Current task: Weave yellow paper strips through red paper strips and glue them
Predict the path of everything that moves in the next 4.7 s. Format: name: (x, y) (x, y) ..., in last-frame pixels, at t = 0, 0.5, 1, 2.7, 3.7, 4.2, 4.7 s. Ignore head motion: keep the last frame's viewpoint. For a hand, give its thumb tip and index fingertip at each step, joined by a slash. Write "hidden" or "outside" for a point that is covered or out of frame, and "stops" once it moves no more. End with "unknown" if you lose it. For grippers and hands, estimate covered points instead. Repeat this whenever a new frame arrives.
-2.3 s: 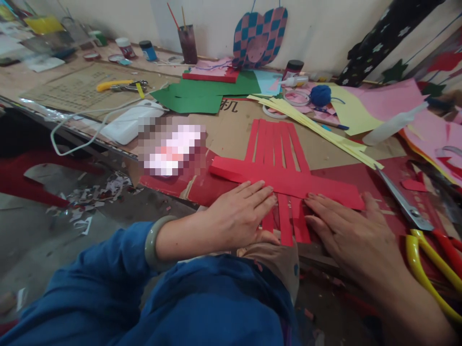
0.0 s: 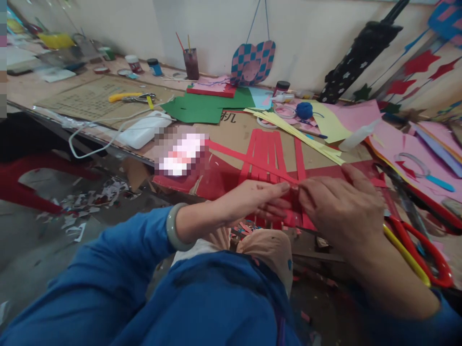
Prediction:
folded red paper sheet: (278, 173) (310, 179) (337, 197) (353, 205) (295, 179) (278, 169) (272, 156)
black-handled utility knife: hidden hidden (446, 216) (446, 216) (446, 216) (446, 216) (424, 225)
left hand: (292, 188)/(294, 204) (316, 191)/(302, 217) (314, 187)/(262, 215) (332, 204)/(319, 230) (285, 180)/(279, 204) (273, 173)/(268, 193) (263, 159)/(255, 177)
right hand: (301, 187)/(300, 191) (321, 230)/(307, 239) (362, 226)/(333, 247) unknown

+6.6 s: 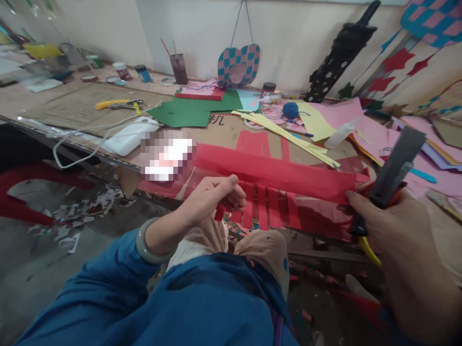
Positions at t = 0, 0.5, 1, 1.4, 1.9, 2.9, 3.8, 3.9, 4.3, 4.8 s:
folded red paper sheet: (273, 173) (261, 185) (254, 183) stops
black-handled utility knife: hidden (357, 198) (358, 239) (353, 250) (345, 241) (340, 246) (342, 247) (341, 246) (342, 248) (336, 245)
left hand: (245, 175)/(243, 199) (277, 237)/(276, 200) (285, 241)/(284, 202) (280, 246)/(287, 210) (282, 248)/(287, 210) (282, 247)/(287, 211) (300, 252)/(300, 218) stops

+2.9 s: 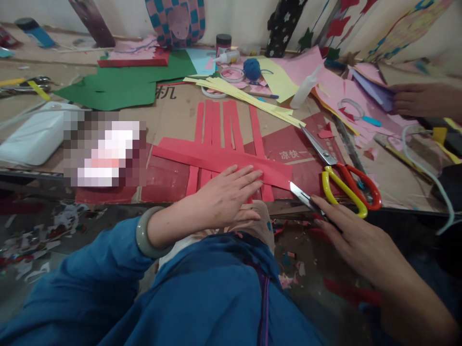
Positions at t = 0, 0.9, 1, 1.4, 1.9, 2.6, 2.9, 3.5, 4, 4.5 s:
black-handled utility knife: (312, 205) (312, 205) (312, 205) (312, 206) (307, 205) (300, 204) (298, 206) (299, 205) (295, 204) (294, 204)
left hand: (261, 220)/(262, 184) (277, 221)/(274, 187) (277, 220)/(274, 187) (276, 219)/(275, 188) (276, 219)/(274, 187) (275, 221)/(274, 188) (275, 222)/(274, 187) (250, 208)/(246, 177) stops
right hand: (320, 217)/(310, 197) (320, 217)/(310, 198) (320, 217)/(309, 198) (324, 222)/(311, 201) (319, 219)/(305, 197) (307, 215)/(296, 197) (303, 215)/(296, 199) (303, 215)/(298, 198) (300, 216)/(294, 199) (301, 215)/(294, 198)

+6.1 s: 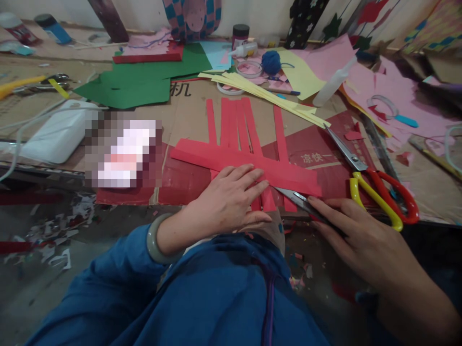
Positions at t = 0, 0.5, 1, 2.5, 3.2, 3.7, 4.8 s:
black-handled utility knife: (303, 204) (306, 198) (304, 200) (294, 193) (295, 191) (294, 190) (287, 190)
left hand: (271, 219)/(266, 182) (267, 209)/(260, 183) (267, 205)/(256, 185) (271, 211)/(261, 181) (263, 196)/(255, 183) (266, 201)/(257, 180) (271, 205)/(256, 180)
right hand: (312, 218)/(303, 197) (312, 209)/(305, 191) (312, 212)/(305, 196) (304, 203)/(296, 187) (305, 200)/(295, 185) (308, 200)/(297, 185) (300, 201)/(290, 186)

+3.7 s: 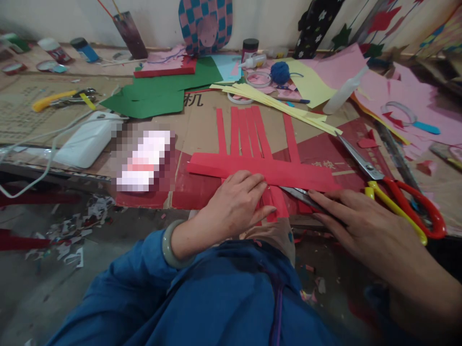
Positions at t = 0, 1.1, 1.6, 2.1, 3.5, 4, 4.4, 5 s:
black-handled utility knife: (306, 199) (299, 199) (300, 196) (298, 196) (289, 194) (286, 194) (280, 192) (282, 190)
left hand: (278, 209)/(267, 187) (283, 213)/(267, 187) (266, 215)/(256, 182) (255, 209)/(245, 182) (256, 210)/(247, 182) (256, 210)/(248, 183) (256, 210)/(248, 182) (236, 204)/(230, 179)
right hand: (321, 210)/(309, 194) (313, 210)/(302, 194) (314, 208)/(303, 191) (313, 208)/(301, 191) (301, 202)/(292, 189) (299, 204)/(289, 189) (293, 201)/(284, 188) (292, 198)/(284, 185)

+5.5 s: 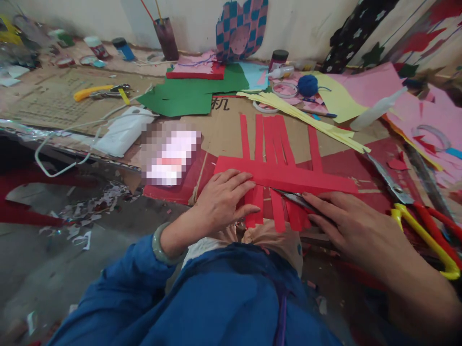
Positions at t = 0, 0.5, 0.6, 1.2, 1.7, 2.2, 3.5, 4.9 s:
black-handled utility knife: (300, 201) (297, 200) (298, 200) (291, 198) (286, 197) (284, 196) (278, 194) (275, 192)
left hand: (258, 209)/(253, 184) (258, 208)/(254, 184) (259, 209)/(254, 184) (259, 209)/(254, 183) (259, 209)/(254, 184) (254, 207)/(247, 181) (244, 205)/(236, 180) (249, 207)/(242, 183)
right hand: (313, 211)/(305, 196) (314, 211)/(303, 197) (315, 212)/(303, 197) (307, 208)/(296, 196) (302, 208)/(292, 195) (294, 204)/(286, 191) (288, 203)/(282, 191) (286, 201)/(279, 188)

